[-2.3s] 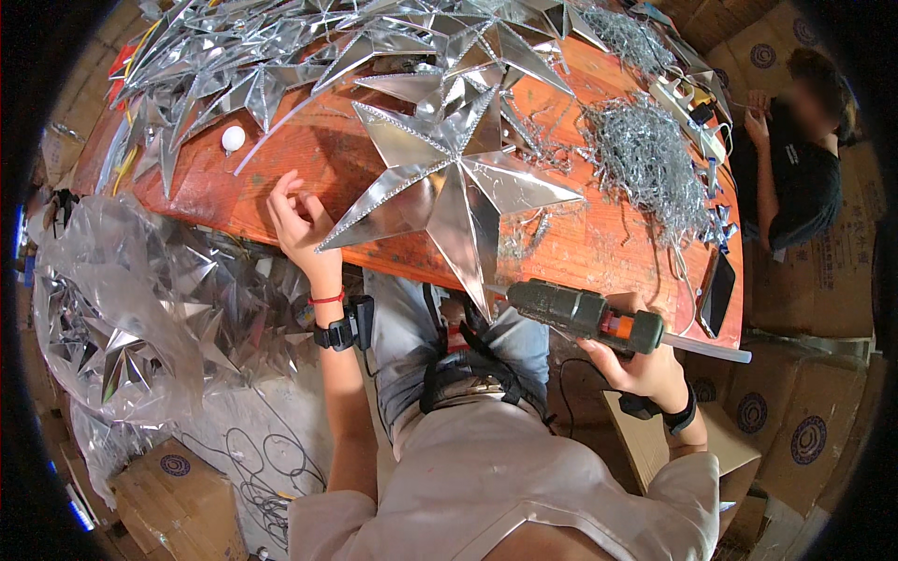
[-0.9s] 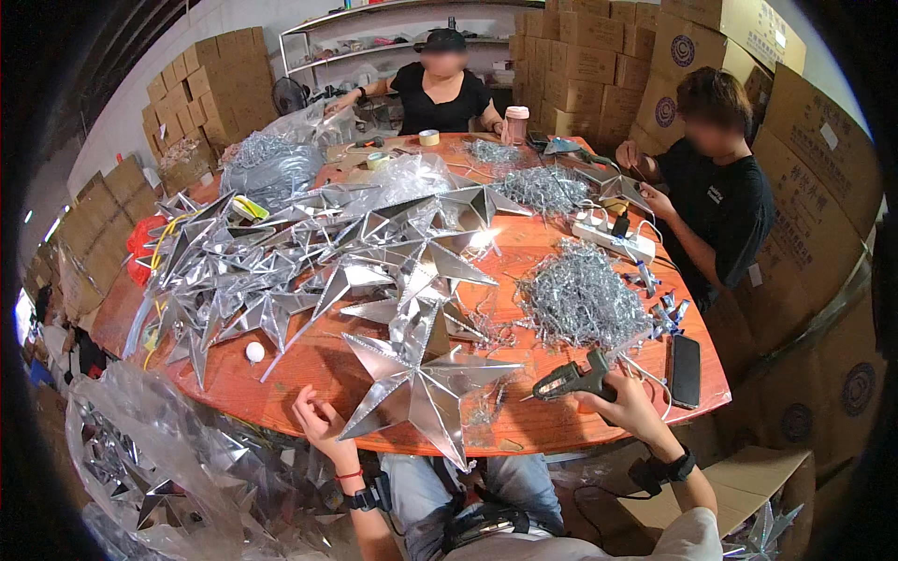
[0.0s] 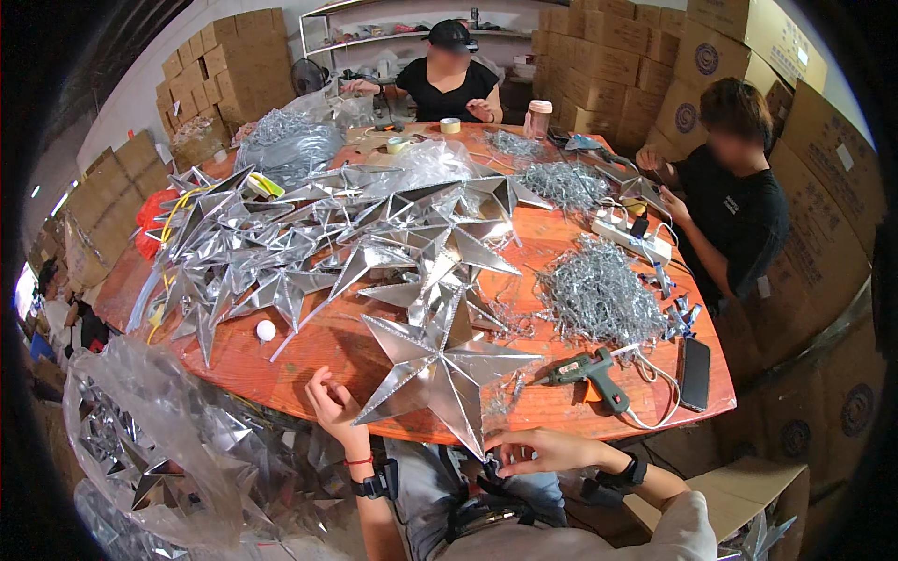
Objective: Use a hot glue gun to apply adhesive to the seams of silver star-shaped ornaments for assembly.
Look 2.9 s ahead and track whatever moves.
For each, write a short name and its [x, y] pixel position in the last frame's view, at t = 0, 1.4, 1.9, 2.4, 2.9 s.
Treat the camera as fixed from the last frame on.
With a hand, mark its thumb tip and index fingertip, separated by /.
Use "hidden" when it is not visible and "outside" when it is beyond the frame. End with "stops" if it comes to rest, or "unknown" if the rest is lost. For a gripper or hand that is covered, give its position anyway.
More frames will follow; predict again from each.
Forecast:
silver tinsel strip: [494, 459] [532, 439] [469, 402] stops
left hand: [335, 385]/[326, 370] [324, 404]/[321, 383] [432, 411]/[437, 388] [447, 412]/[446, 383] [446, 413]/[449, 383]
right hand: [504, 474]/[486, 454] [561, 436]/[562, 425] [471, 369]/[464, 351] [458, 365]/[455, 353] [455, 366]/[455, 354]

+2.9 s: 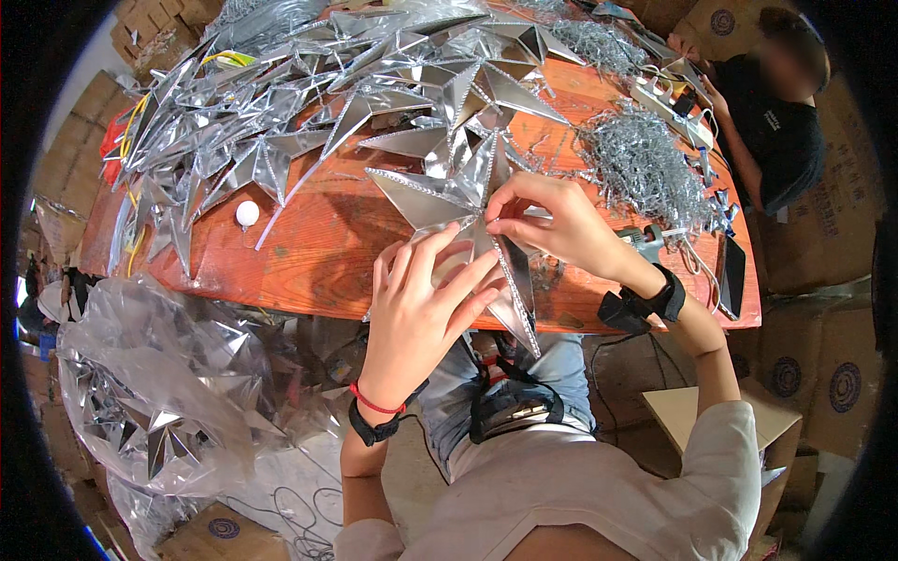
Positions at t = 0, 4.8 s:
right hand: [496, 230]/[495, 214] [557, 234]/[560, 209]

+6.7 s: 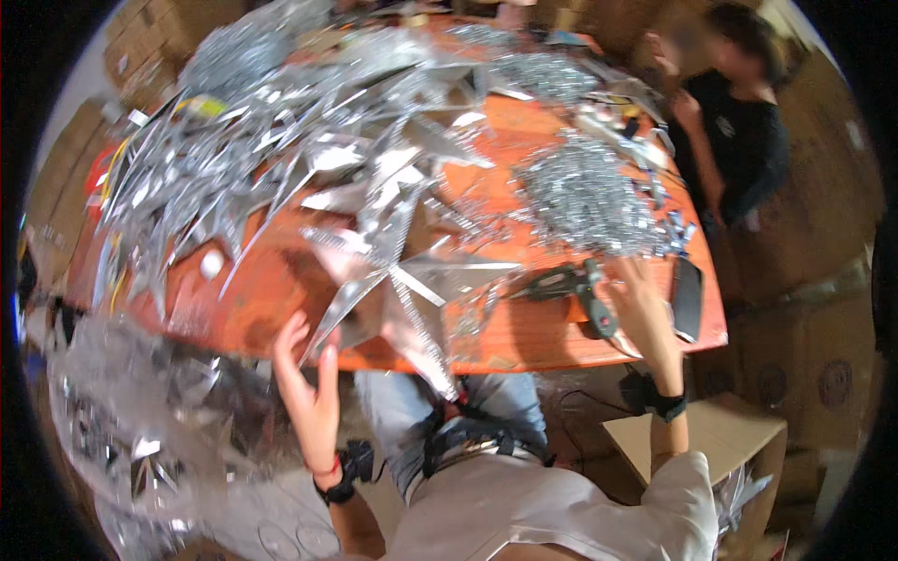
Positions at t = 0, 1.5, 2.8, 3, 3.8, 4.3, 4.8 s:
green hot glue gun: [572, 285] [514, 253] [479, 258] [479, 258] [525, 246] [536, 249] [537, 260]
left hand: [322, 350]/[300, 322] [353, 316]/[347, 280] [368, 309]/[381, 278] [368, 307]/[380, 279] [371, 305]/[380, 278] [366, 293]/[373, 279] [262, 391]/[283, 396]
right hand: [610, 285]/[611, 277] [520, 296]/[531, 292] [485, 281]/[472, 286] [485, 282]/[475, 285] [522, 273]/[522, 286] [533, 281]/[534, 287] [530, 292]/[531, 295]

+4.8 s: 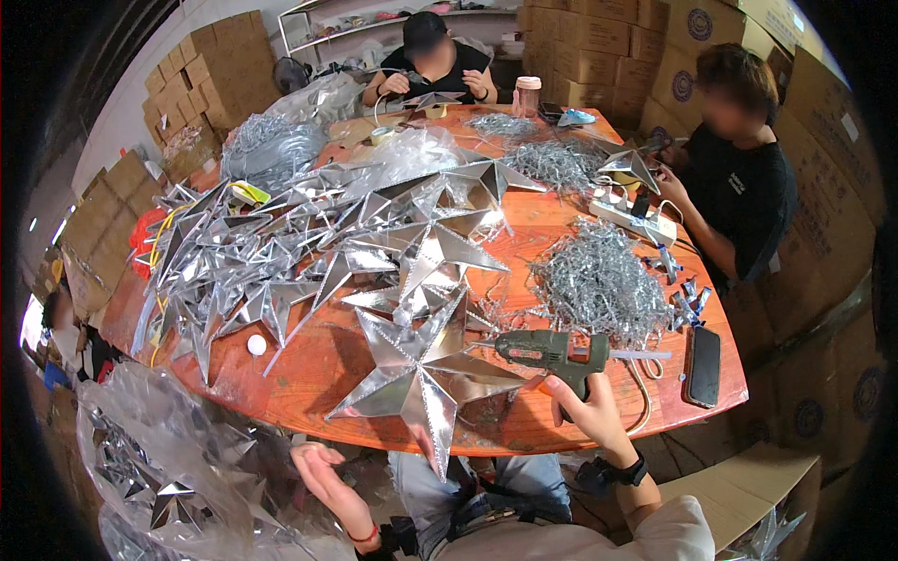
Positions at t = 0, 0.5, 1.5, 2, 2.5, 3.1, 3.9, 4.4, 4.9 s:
green hot glue gun: [556, 352] [561, 359] [578, 345] [578, 348] [558, 362] [576, 354] [526, 375] [528, 378] [534, 385]
large silver star ornament: [418, 367] [418, 367] [418, 367] [411, 360] [407, 362] [443, 367] [435, 369] stops
left hand: [308, 452]/[326, 459] [413, 455]/[415, 458] [465, 453]/[419, 432] [452, 435]/[410, 427] [377, 435]/[352, 411] [392, 429]/[377, 399] stops
right hand: [549, 380]/[551, 383] [553, 387]/[548, 388] [571, 371]/[573, 383] [564, 386]/[567, 390] [549, 398]/[557, 374] [564, 390]/[572, 359] [521, 406]/[530, 381] [524, 410]/[534, 384] [529, 418]/[540, 388]

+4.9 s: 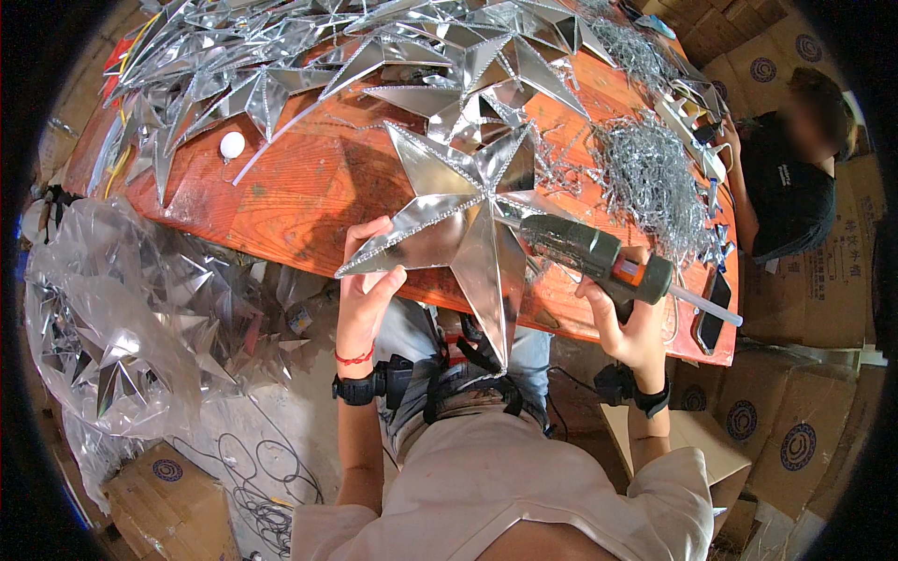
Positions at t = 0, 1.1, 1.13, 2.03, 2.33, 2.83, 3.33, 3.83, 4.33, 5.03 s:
green hot glue gun: [595, 257] [602, 308] [602, 309] [604, 343] [605, 354] [605, 369] [605, 379] [647, 235] [630, 250] [630, 250]
large silver star ornament: [487, 198] [486, 201] [487, 201] [485, 194] [485, 193] [487, 194] [487, 196] [478, 176] [482, 182] [482, 182]
silver tinsel strip: hidden hidden hidden hidden hidden hidden hidden [492, 351] [492, 351] [507, 391]
left hand: [401, 272]/[381, 223] [398, 275]/[380, 228] [398, 275]/[379, 228] [396, 266]/[375, 217] [396, 265]/[376, 216] [394, 265]/[376, 215] [395, 264]/[376, 213] [393, 253]/[367, 215] [461, 363]/[457, 321] [523, 382]/[538, 398]
right hand: [580, 295]/[599, 263] [600, 337]/[610, 315] [599, 339]/[611, 315] [599, 377]/[615, 337] [602, 388]/[615, 345] [601, 398]/[617, 357] [602, 407]/[616, 366] [650, 254]/[659, 269] [663, 274]/[665, 267] [565, 421]/[572, 386]

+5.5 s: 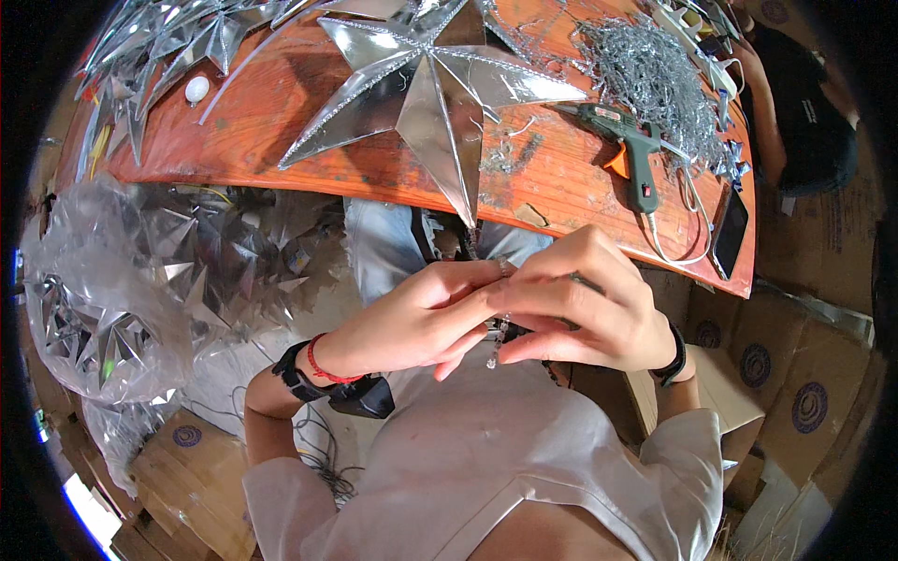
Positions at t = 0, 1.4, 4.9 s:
silver tinsel strip: [500, 323] [496, 140] [452, 139]
left hand: [507, 288]/[523, 312] [363, 216]/[381, 183] unknown
right hand: [519, 353]/[510, 292] [517, 57]/[523, 38] [458, 85]/[450, 64]

